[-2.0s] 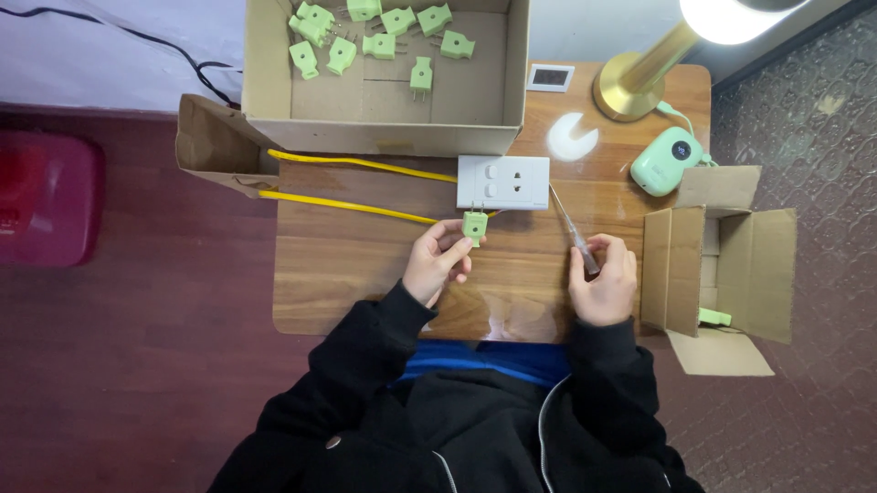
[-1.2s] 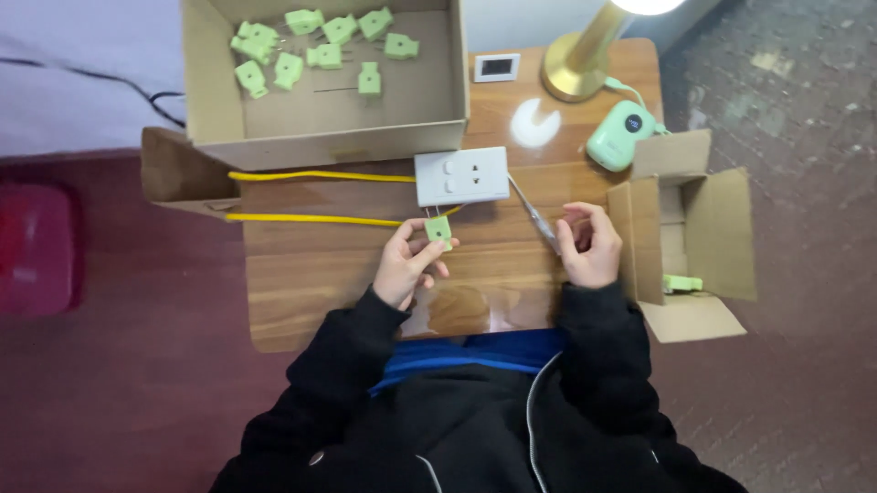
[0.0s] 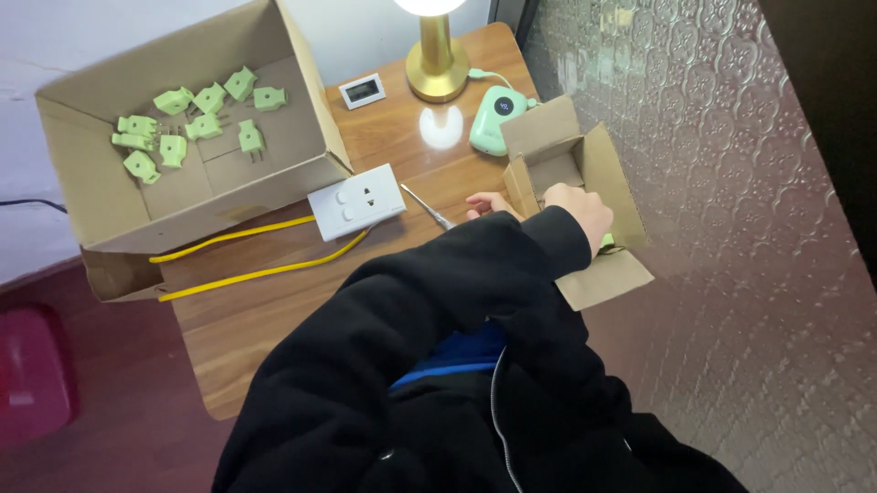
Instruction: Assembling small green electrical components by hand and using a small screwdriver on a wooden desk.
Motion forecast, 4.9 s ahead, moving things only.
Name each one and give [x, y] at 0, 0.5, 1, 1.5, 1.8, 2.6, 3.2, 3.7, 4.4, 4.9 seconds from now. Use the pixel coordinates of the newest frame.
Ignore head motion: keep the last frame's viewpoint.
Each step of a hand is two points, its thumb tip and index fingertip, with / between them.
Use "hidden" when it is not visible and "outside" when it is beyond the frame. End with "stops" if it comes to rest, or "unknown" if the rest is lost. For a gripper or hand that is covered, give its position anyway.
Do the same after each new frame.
light green two-pin plug body: [204, 127] [204, 127] [204, 127] hidden hidden [353, 105] [436, 303] stops
small clear-handled screwdriver: [432, 212] [432, 212] [432, 212] [432, 212] [432, 212] [432, 212] [432, 212] [432, 212] [524, 275] [532, 287]
left hand: [589, 235]/[585, 231] [568, 222]/[575, 240] [408, 127]/[401, 124] [341, 94]/[345, 97] [339, 97]/[342, 101] [351, 118]/[338, 98] [439, 312]/[441, 301] [456, 310]/[450, 290] stops
right hand: [469, 211]/[470, 198] [499, 230]/[498, 222] [534, 244]/[534, 233] [551, 264]/[547, 258] [551, 265]/[548, 260] [550, 273]/[548, 267] [552, 280]/[549, 273] [552, 276]/[551, 269] [526, 288]/[541, 285] [537, 285]/[554, 287]

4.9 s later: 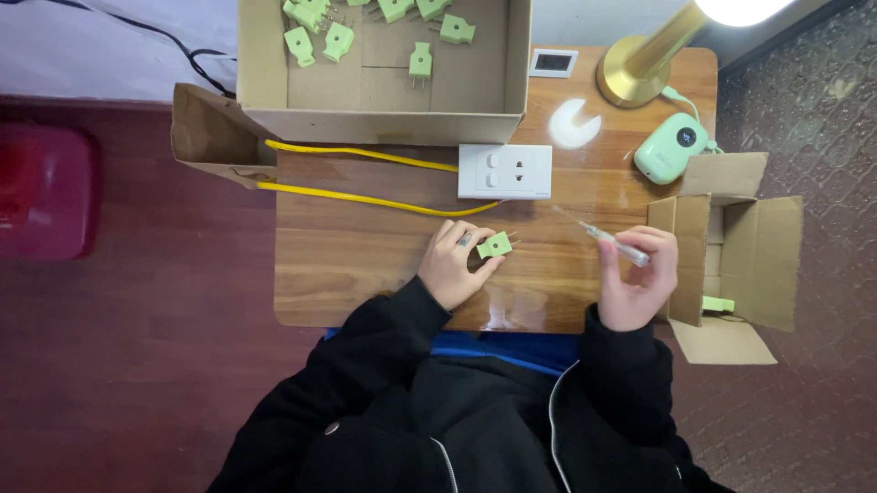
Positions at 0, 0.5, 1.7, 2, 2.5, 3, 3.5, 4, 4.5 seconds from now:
small clear-handled screwdriver: [602, 237] [530, 231] [506, 219] [518, 243] [529, 241] [521, 243] [528, 261] [525, 270] [522, 270]
right hand: [602, 235]/[620, 238] [528, 234]/[538, 229] [501, 237]/[508, 227] [518, 246]/[512, 232] [518, 244]/[527, 240] [500, 253]/[522, 240] [503, 256]/[526, 242] [497, 262]/[523, 243] [498, 262]/[516, 235]

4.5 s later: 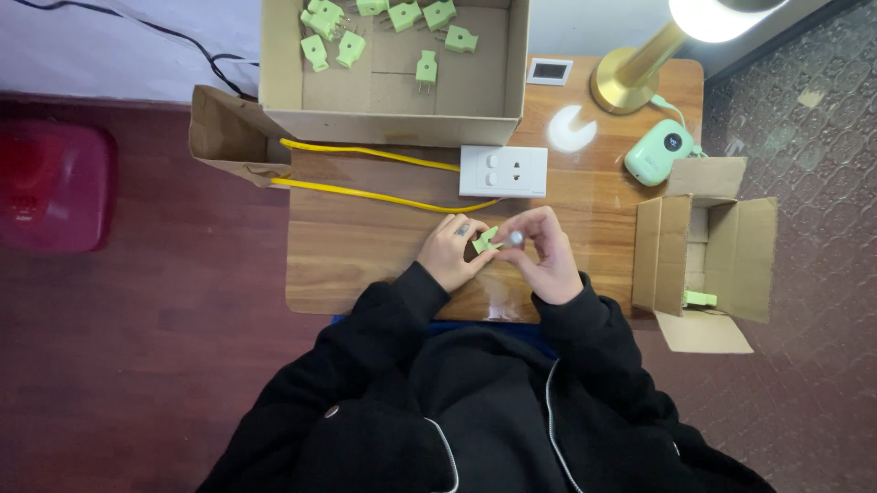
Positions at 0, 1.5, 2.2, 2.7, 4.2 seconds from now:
right hand: [493, 252]/[510, 227] [525, 226]/[500, 221] [515, 234]/[503, 213] stops

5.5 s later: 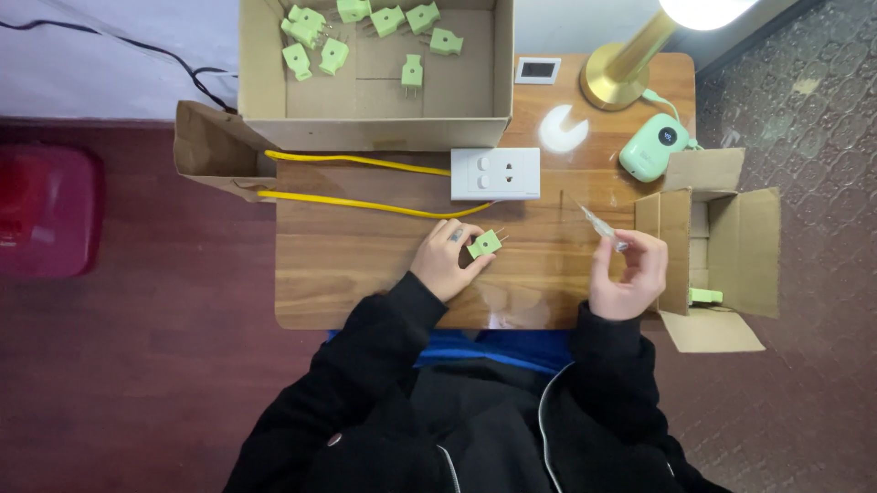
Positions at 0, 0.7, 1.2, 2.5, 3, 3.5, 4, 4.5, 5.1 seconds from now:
small clear-handled screwdriver: [600, 226] [576, 211] stops
light green plug cover: hidden hidden hidden [484, 253] [483, 251] [509, 223] [498, 230] [498, 229] [519, 222]
left hand: [491, 257]/[479, 238] [492, 257]/[482, 236] [489, 259]/[483, 231] [478, 272]/[479, 242] [479, 273]/[479, 242] [482, 270]/[481, 243] stops
right hand: [608, 236]/[621, 233] [583, 240]/[595, 223] [516, 241]/[513, 227] [491, 262]/[495, 233] [489, 260]/[491, 240] [509, 237]/[524, 217] [511, 237]/[505, 224] [509, 236]/[501, 228] [526, 228]/[523, 218]

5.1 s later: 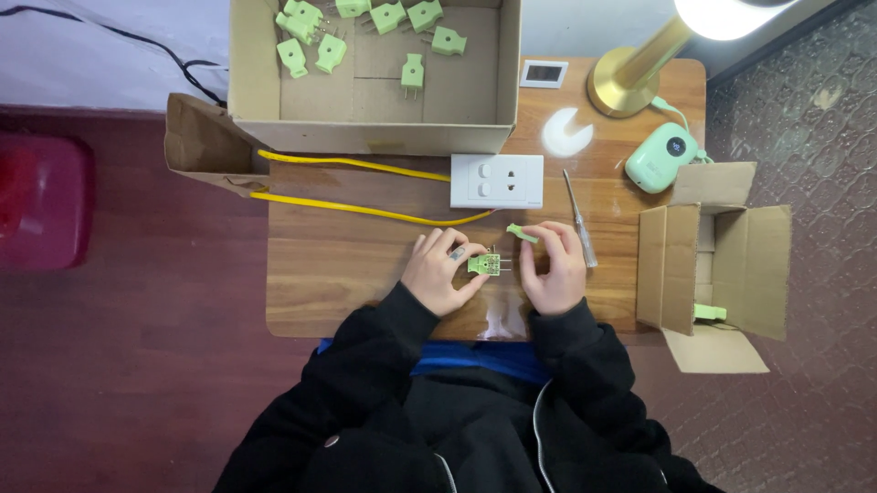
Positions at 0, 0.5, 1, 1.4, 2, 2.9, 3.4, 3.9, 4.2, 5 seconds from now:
small metal plug prong: [504, 260] [505, 260] [504, 258] [513, 250] [518, 240] stops
small metal plug prong: [504, 270] [505, 270] [504, 269] [505, 269] [504, 268] [505, 267] [515, 251] [515, 254] hidden hidden
left hand: [485, 279]/[482, 254] [486, 278]/[483, 254] [486, 278]/[483, 252] [485, 278]/[483, 252] [485, 277]/[483, 252] [486, 277]/[483, 252] [489, 277]/[486, 250] [476, 255]/[473, 240] [458, 229]/[461, 227] [450, 238]/[456, 233]
right hand: [529, 240]/[526, 229] [527, 238]/[527, 231] [507, 256]/[506, 259] [520, 250]/[516, 252] [527, 241]/[527, 245] [509, 265]/[509, 266] [520, 251]/[520, 253] [519, 260]/[519, 270] [504, 267]/[505, 254] [496, 272]/[498, 253]

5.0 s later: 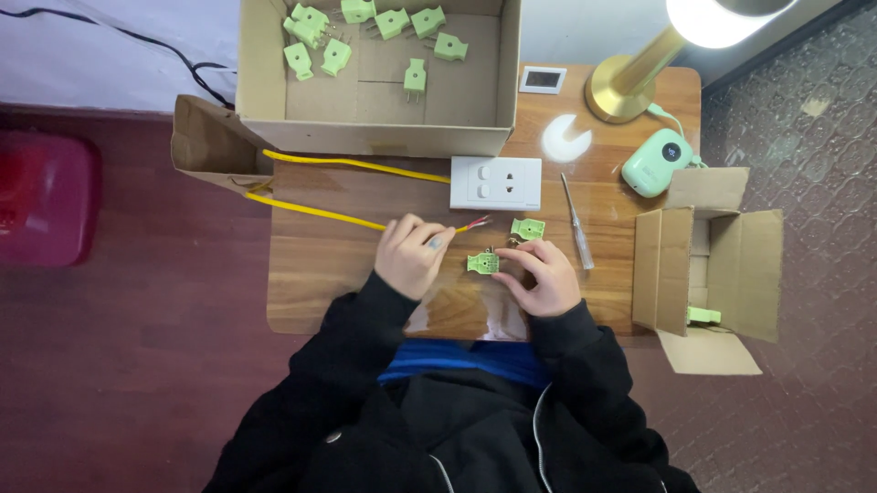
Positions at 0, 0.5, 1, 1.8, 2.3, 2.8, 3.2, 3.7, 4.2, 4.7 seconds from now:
yellow cable with stripped end: [363, 223] [362, 241] stops
small metal plug prong: hidden hidden hidden [514, 256] [514, 256] [514, 256] [514, 256] [510, 253] [499, 265] [500, 268]
left hand: [449, 238]/[454, 233] [448, 260]/[454, 258] [458, 262]/[460, 261] stops
right hand: [494, 272]/[496, 253] [495, 272]/[495, 251] [495, 271]/[498, 252] [528, 282]/[535, 285] unknown

